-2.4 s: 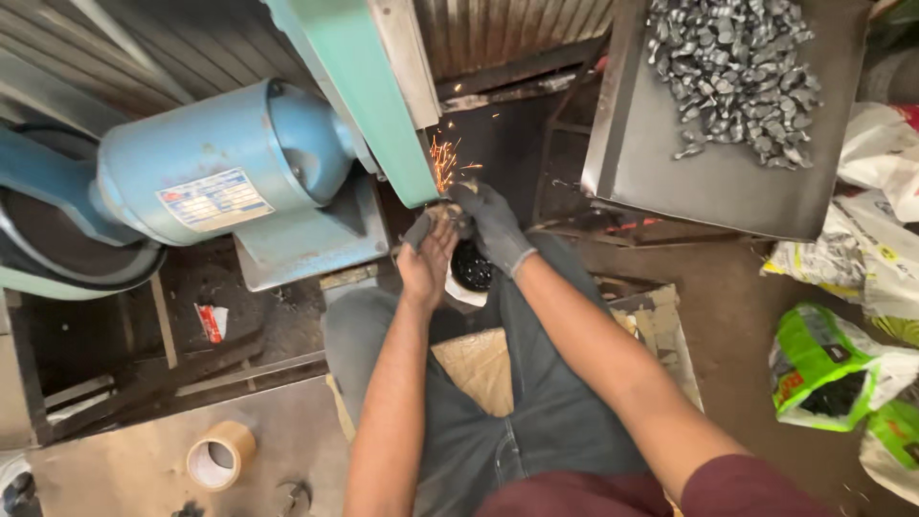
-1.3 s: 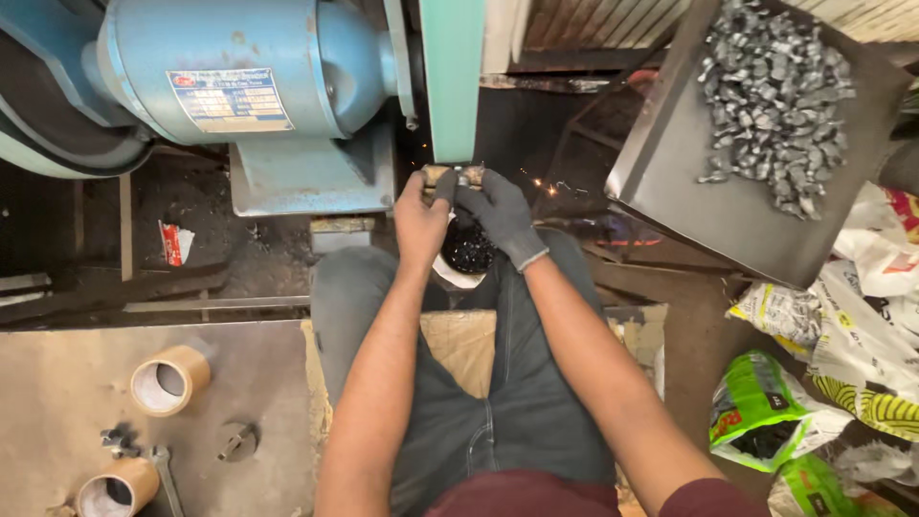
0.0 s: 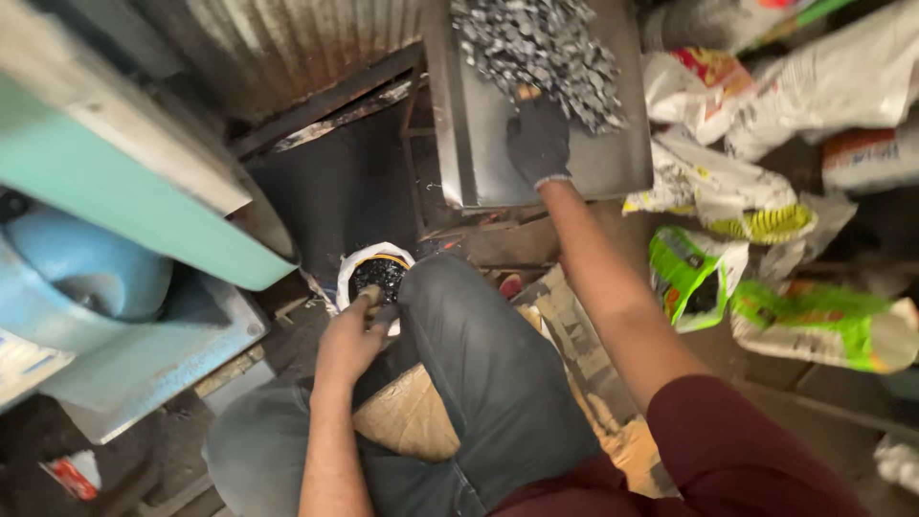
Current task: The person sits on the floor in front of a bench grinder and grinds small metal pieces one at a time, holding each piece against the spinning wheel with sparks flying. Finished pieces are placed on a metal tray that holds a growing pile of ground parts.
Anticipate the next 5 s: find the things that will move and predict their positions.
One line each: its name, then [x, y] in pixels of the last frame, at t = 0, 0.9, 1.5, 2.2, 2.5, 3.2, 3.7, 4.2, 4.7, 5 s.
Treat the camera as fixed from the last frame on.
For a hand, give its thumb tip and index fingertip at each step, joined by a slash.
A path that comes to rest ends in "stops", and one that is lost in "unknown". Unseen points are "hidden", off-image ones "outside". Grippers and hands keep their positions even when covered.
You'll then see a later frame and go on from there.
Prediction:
small metal piece: hidden hidden hidden [320, 300] [313, 266] [306, 267] [333, 288] [308, 252] [318, 281] [295, 273]
left hand: [381, 319]/[369, 298] [432, 356]/[420, 320] [397, 310]/[396, 288] [298, 305]/[284, 285] [296, 305]/[294, 278] [304, 290]/[303, 265] [317, 306]/[317, 307] [285, 295]/[304, 262] [309, 304]/[297, 289] [294, 289]/[285, 285]
right hand: [512, 124]/[516, 108] [485, 156]/[473, 140] [454, 156]/[460, 131] [322, 318]/[324, 311] [297, 276]/[304, 273] [310, 272]/[317, 276] [338, 294]/[324, 280] [314, 238]/[308, 237] [330, 302]/[333, 298] [307, 283]/[307, 275]

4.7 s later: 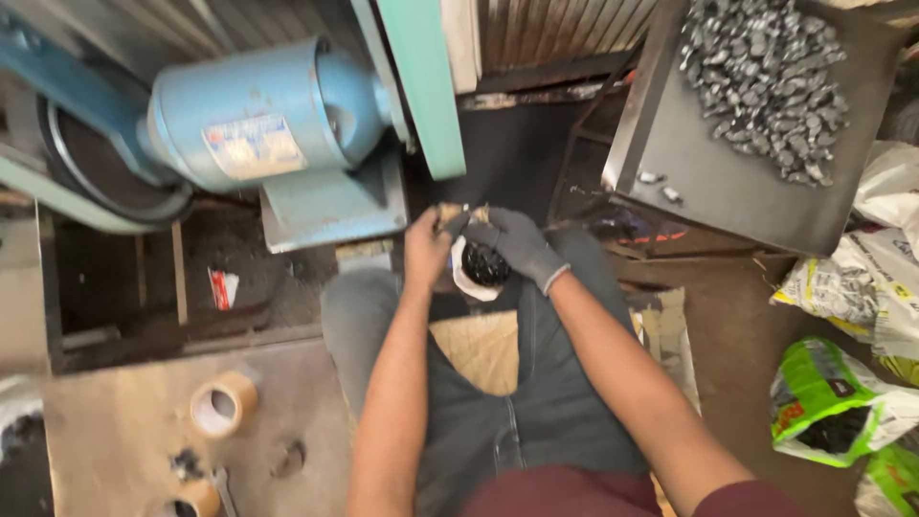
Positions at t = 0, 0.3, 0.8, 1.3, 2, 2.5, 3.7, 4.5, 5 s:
small metal piece: [467, 211] [454, 196] [470, 204] [471, 186] hidden hidden hidden hidden hidden
small metal piece: [650, 178] [650, 178] [650, 178] [650, 178] [559, 208] [487, 231] [470, 211] [469, 217] [450, 191]
left hand: [450, 228]/[447, 212] [447, 209]/[440, 204] [444, 220]/[445, 204] [448, 211]/[466, 194] [496, 260]/[498, 235] [460, 246]/[452, 214] [454, 223]/[450, 221] [448, 232]/[447, 214] [441, 215]/[438, 201]
right hand: [471, 229]/[472, 229] [460, 206]/[461, 202] [469, 212]/[470, 191] [479, 165]/[474, 167] [645, 169]/[651, 157] [478, 247]/[482, 230] [478, 209]/[473, 197] [470, 237]/[469, 225] [461, 202]/[466, 207]

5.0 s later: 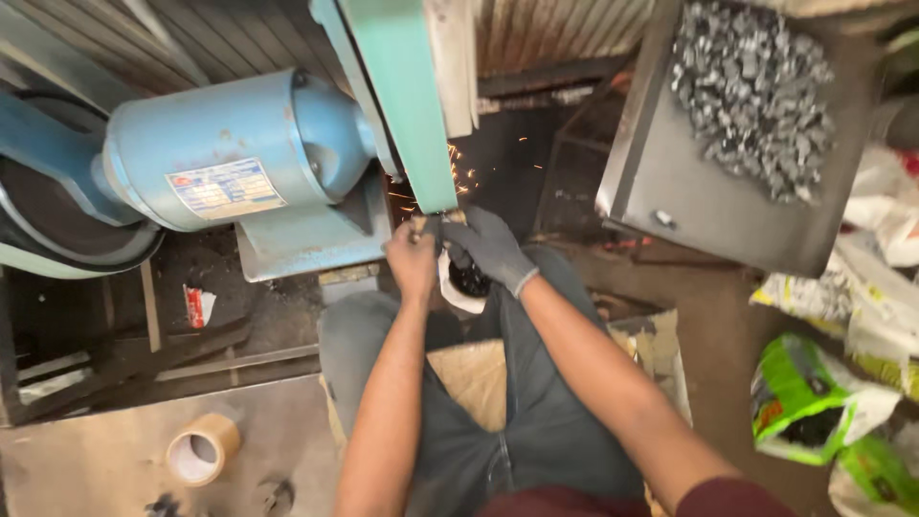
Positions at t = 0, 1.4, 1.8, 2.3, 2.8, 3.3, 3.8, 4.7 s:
small metal piece: [663, 218] [665, 213] hidden hidden hidden [456, 206] [465, 228] [458, 234]
left hand: [427, 237]/[424, 221] [461, 275]/[462, 255] [498, 274]/[506, 246] [451, 265]/[433, 222] [452, 235]/[451, 214] [436, 228]/[442, 210] [445, 237]/[439, 233] [437, 247]/[436, 229]
right hand: [449, 226]/[454, 229] [649, 209]/[658, 186] [634, 179]/[640, 168] [413, 263]/[406, 250] [481, 247]/[466, 231] [448, 214]/[449, 217] [469, 234]/[464, 218] [459, 254]/[460, 246]

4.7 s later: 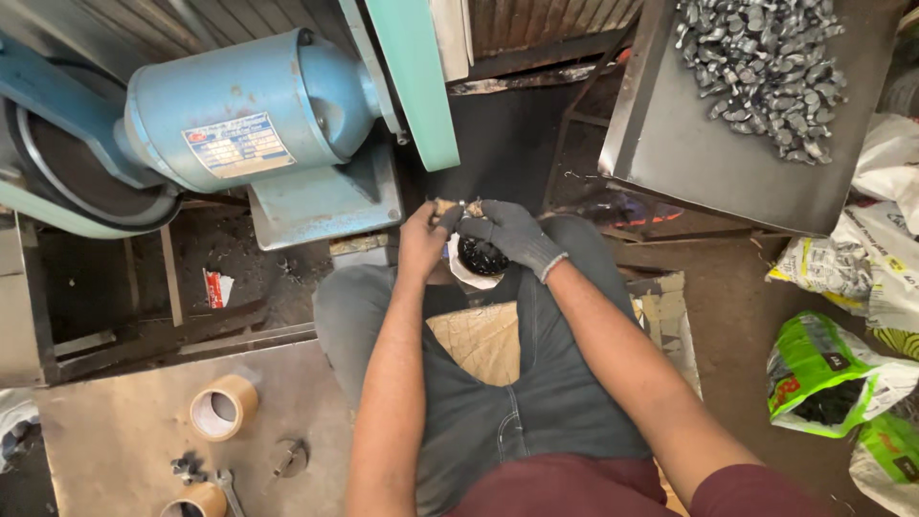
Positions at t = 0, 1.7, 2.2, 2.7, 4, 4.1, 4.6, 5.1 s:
small metal piece: hidden hidden hidden hidden [477, 211] [484, 198] [491, 240] [493, 189]
left hand: [443, 221]/[442, 204] [478, 210]/[482, 191] [533, 230]/[536, 223] [550, 243]/[557, 225] [459, 231]/[466, 215] [461, 231]/[468, 213] [468, 250]/[470, 250] [467, 200]/[484, 183]
right hand: [465, 225]/[466, 218] [568, 127]/[573, 110] unknown

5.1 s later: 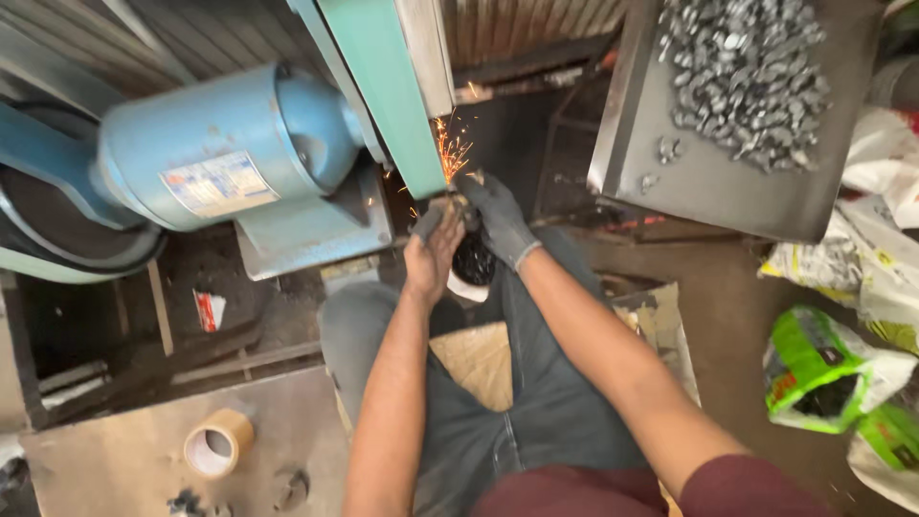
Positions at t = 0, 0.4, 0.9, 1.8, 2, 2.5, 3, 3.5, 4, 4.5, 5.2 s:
small metal piece: [455, 195] [457, 226] [489, 178] [485, 178] [478, 184] hidden hidden hidden hidden hidden hidden
small metal piece: hidden hidden hidden hidden hidden hidden hidden hidden [491, 195] [501, 135] [522, 133]
left hand: [427, 208]/[447, 188] [441, 239]/[436, 220] [482, 190]/[476, 182] [457, 197]/[475, 177] [460, 207]/[469, 194] [553, 226]/[550, 207] [515, 233]/[508, 218] [493, 216]/[486, 193] [478, 200]/[478, 189] [491, 158]/[491, 142] [507, 154]/[514, 143]
right hand: [464, 165]/[460, 164] [462, 247]/[461, 238] [503, 182]/[500, 188] [490, 149]/[485, 148] [517, 173]/[513, 161] unknown

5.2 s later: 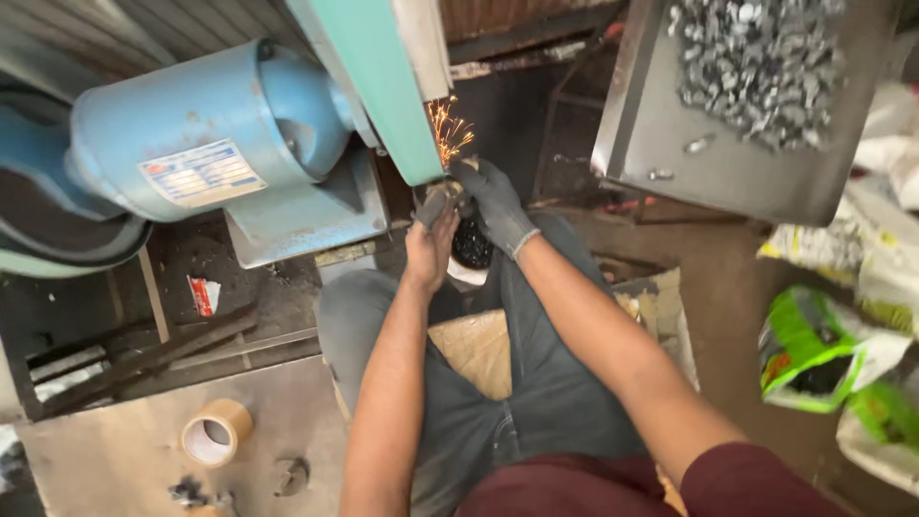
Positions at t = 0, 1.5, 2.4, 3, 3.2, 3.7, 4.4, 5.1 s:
small metal piece: [449, 178] [480, 191] hidden hidden hidden hidden hidden hidden
small metal piece: [699, 144] [699, 144] [678, 115] [387, 215] [384, 186] [378, 109] [382, 75] [387, 113]
left hand: [429, 208]/[445, 187] [452, 191]/[457, 170] [477, 249]/[477, 227] [407, 191]/[391, 160] [363, 196]/[349, 164] [375, 163]/[385, 139] [382, 113]/[389, 104] [382, 141]/[376, 122]
right hand: [455, 165]/[449, 162] [480, 163]/[479, 156] [674, 126]/[672, 111] [416, 206]/[412, 174] [389, 201]/[382, 194] [380, 128]/[381, 139] [400, 81]/[394, 84] [397, 140]/[399, 130]

